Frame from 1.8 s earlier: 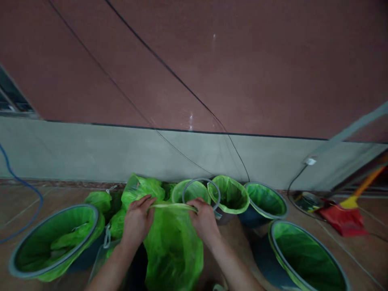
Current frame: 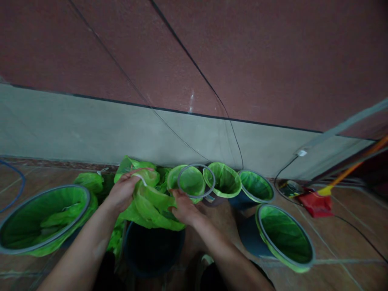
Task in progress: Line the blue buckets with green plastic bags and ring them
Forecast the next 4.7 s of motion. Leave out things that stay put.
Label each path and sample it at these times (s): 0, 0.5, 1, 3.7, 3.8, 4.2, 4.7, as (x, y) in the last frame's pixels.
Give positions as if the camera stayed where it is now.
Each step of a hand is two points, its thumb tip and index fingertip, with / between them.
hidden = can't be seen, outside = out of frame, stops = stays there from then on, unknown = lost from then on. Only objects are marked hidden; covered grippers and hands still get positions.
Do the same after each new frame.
green plastic bag: (150, 206) (163, 208) (184, 181) (176, 253) (174, 252) (157, 264) outside
left hand: (148, 178)/(151, 172) (146, 181)/(146, 180) (140, 188)/(146, 179) (161, 238)/(159, 242) unknown
right hand: (170, 210)/(168, 192) (203, 178)/(199, 177) (232, 174)/(229, 173) outside outside (201, 237)/(197, 238) (207, 224)/(193, 218)

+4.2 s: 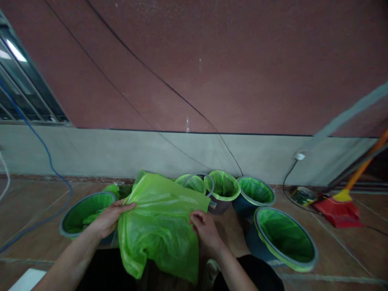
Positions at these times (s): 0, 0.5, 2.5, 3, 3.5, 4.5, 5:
green plastic bag: (160, 226) (137, 237) outside (118, 288) (114, 260) (109, 240) (121, 230)
left hand: (141, 207)/(140, 203) (94, 247)/(103, 230) (66, 288)/(77, 271) (72, 264)/(78, 251) (65, 251)/(64, 231) (52, 229)/(65, 222) (73, 214)/(83, 208)
right hand: (190, 215)/(189, 219) (193, 204)/(186, 205) unknown

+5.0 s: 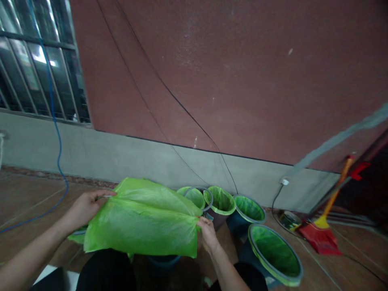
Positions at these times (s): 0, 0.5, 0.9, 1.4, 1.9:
green plastic bag: (145, 220) (153, 230) (150, 227) (156, 221) (161, 236)
left hand: (113, 198)/(115, 197) (118, 211)/(122, 207) (124, 193)/(124, 195) (151, 200)/(151, 203) (168, 217)/(166, 219)
right hand: (195, 222)/(198, 227) (203, 210)/(201, 208) (184, 253)/(182, 248) unknown

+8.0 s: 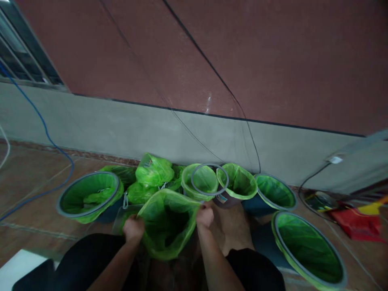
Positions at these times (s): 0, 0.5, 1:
left hand: (139, 221)/(139, 219) (131, 217)/(133, 219) (147, 215)/(144, 204)
right hand: (201, 209)/(200, 211) (210, 215)/(211, 219) (190, 213)/(188, 206)

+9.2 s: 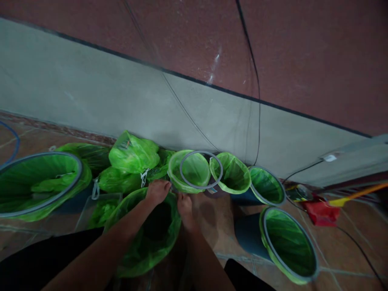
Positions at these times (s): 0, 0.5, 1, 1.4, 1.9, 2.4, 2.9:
green plastic bag: (147, 231) (144, 233) (156, 224) (156, 226) stops
left hand: (169, 186)/(169, 190) (159, 193)/(162, 194) (152, 191)/(150, 180) (156, 192)/(156, 181) (138, 196)/(140, 190) unknown
right hand: (181, 193)/(175, 198) (173, 205)/(170, 199) (183, 230)/(189, 227) (185, 189)/(181, 188) unknown

